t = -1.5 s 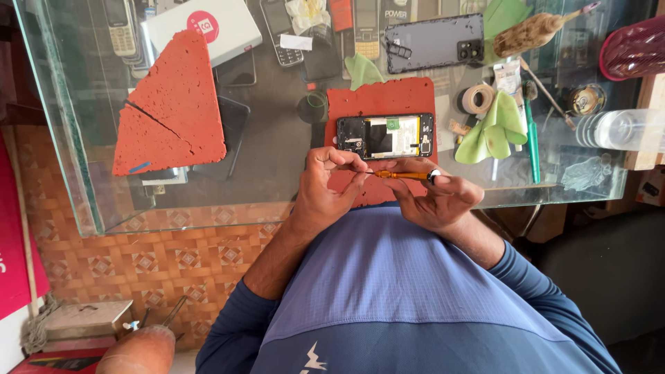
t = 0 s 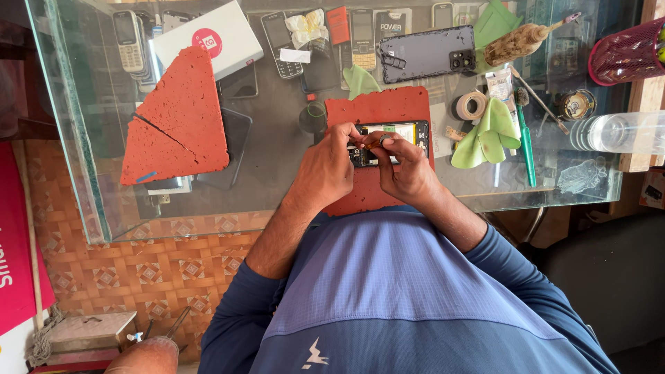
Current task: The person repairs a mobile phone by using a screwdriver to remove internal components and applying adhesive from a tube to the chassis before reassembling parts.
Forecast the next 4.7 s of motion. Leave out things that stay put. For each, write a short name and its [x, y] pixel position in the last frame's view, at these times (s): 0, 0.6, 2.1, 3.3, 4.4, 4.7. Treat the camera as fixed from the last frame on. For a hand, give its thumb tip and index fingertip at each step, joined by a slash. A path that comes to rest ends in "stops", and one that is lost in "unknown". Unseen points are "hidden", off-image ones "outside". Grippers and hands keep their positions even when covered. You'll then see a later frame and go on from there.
orange precision screwdriver: [375, 143] [374, 143] [369, 148] [374, 143] [442, 35] [385, 121]
left hand: [345, 157]/[349, 131] [347, 155]/[347, 131] [355, 174]/[335, 116] [358, 175]/[334, 118] [367, 174]/[348, 117] [364, 160]/[357, 144]
right hand: [378, 149]/[388, 140] [375, 149]/[385, 141] [357, 151]/[376, 140] [361, 149]/[380, 137] [445, 40]/[456, 39] [388, 134]/[395, 130]

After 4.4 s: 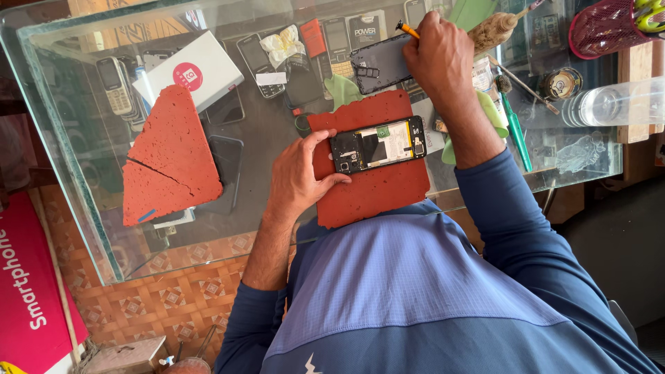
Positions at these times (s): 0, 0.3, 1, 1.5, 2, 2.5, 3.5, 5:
orange precision screwdriver: [412, 32] [362, 127] [352, 180] [374, 178] [373, 181] [359, 183] [346, 127] [339, 126]
left hand: [353, 181]/[324, 129] [346, 169]/[336, 155] [346, 190]/[344, 189] [351, 185]/[346, 182] [351, 184]/[347, 180] [349, 181]/[347, 175] [319, 150]/[331, 137] [355, 179]/[306, 122]
right hand: [416, 36]/[427, 34] [367, 140]/[373, 135] [362, 189]/[354, 181] [369, 185]/[398, 173] [365, 191]/[386, 179] [355, 194]/[371, 181] [352, 133]/[357, 120] [330, 142]/[342, 125]

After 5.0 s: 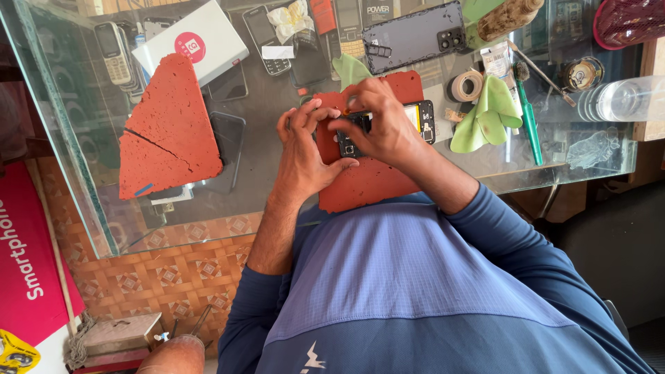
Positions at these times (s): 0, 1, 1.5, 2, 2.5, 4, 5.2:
orange precision screwdriver: [349, 108] [341, 112] [344, 113] [344, 113] [436, 101] [403, 174] [353, 129]
left hand: [362, 165]/[314, 103] [362, 164]/[314, 103] [360, 161]/[317, 101] [318, 131]/[297, 97] [337, 111]/[333, 111] [366, 172]/[334, 159] [333, 151]/[330, 122]
right hand: [339, 125]/[353, 106] [340, 120]/[350, 102] [338, 129]/[354, 110] [339, 121]/[355, 102] [413, 112]/[460, 94] [385, 176]/[436, 178] [359, 136]/[364, 121]

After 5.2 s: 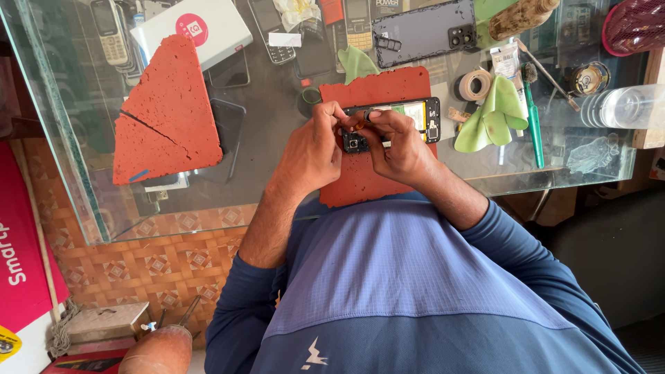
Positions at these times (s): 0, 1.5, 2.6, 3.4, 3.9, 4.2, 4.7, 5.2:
orange precision screwdriver: [361, 123] [363, 130] [481, 97] [489, 98] [456, 97] hidden hidden hidden
gray phone back cover: [425, 33] [425, 33] [425, 33] [425, 33] [425, 33] [425, 33] [415, 38] [412, 38]
left hand: [337, 144]/[337, 115] [362, 155]/[328, 103] [346, 157]/[339, 105] [377, 157]/[371, 113] [377, 154]/[373, 114] [382, 155]/[376, 116] [385, 65]/[379, 31] [378, 43]/[367, 28]
right hand: [366, 130]/[374, 115] [345, 135]/[365, 119] [465, 105]/[512, 89] [478, 112]/[487, 94] [451, 113]/[455, 107] [451, 79]/[456, 69] [448, 71]/[431, 53] [442, 71]/[438, 54]

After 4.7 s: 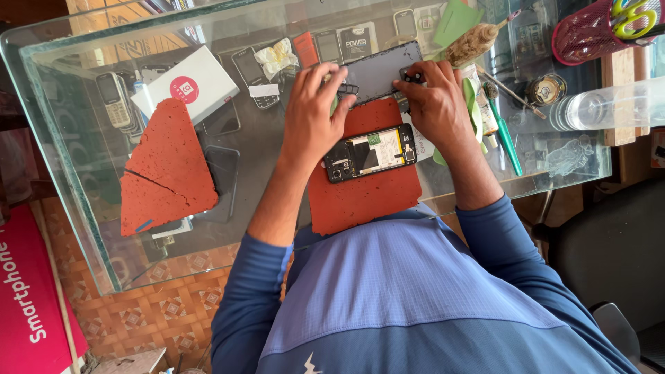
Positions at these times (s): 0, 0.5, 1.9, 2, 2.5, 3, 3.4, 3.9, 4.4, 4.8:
gray phone back cover: [378, 73] [377, 72] [372, 104] [367, 111] [420, 117] [338, 144] [272, 116] [320, 165] [324, 157] [329, 153]
left hand: [355, 98]/[345, 70] [350, 79]/[338, 67] [325, 148]/[334, 138] [315, 149]/[325, 141] [314, 188]/[329, 190] [341, 160]/[341, 164] [273, 133]/[275, 152] [309, 168]/[305, 195] [315, 166]/[314, 172] [300, 157]/[300, 173]
right hand: [415, 96]/[397, 82] [409, 97]/[402, 83] [385, 126]/[389, 129] [383, 130]/[389, 132] [451, 116]/[443, 131] [378, 131]/[381, 142] [405, 112]/[391, 102] [375, 152]/[382, 151] [370, 171]/[374, 188] [373, 179]/[383, 190]

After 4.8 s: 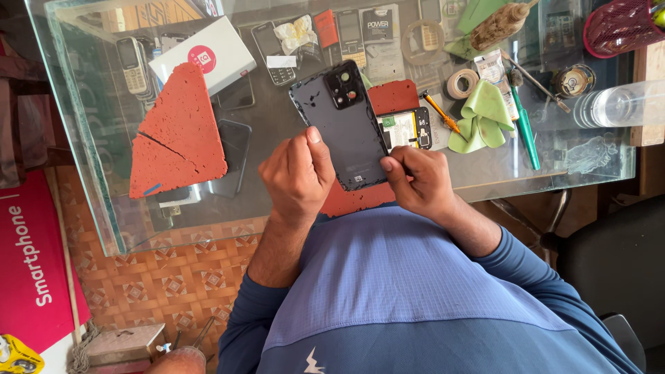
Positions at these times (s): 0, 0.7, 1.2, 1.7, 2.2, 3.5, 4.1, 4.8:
gray phone back cover: [342, 126] [368, 116] [386, 104] [403, 71] [375, 54] stops
tube of adhesive: [492, 71] [492, 71] [492, 71] [492, 71] [492, 71] [558, 79] [408, 150] [409, 153]
left hand: [312, 127]/[311, 145] [275, 106]/[280, 126] [299, 111]/[289, 115] [328, 127]/[321, 108] [370, 133]/[366, 106] [353, 175]/[342, 132] [351, 150]/[358, 135] [363, 150]/[356, 141]
right hand: [385, 158]/[394, 171] [401, 155]/[411, 167] [416, 134]/[413, 138] [434, 89]/[432, 87] [448, 97]/[450, 90] [549, 82]/[559, 87] [417, 157]/[415, 148] [412, 162]/[399, 140]

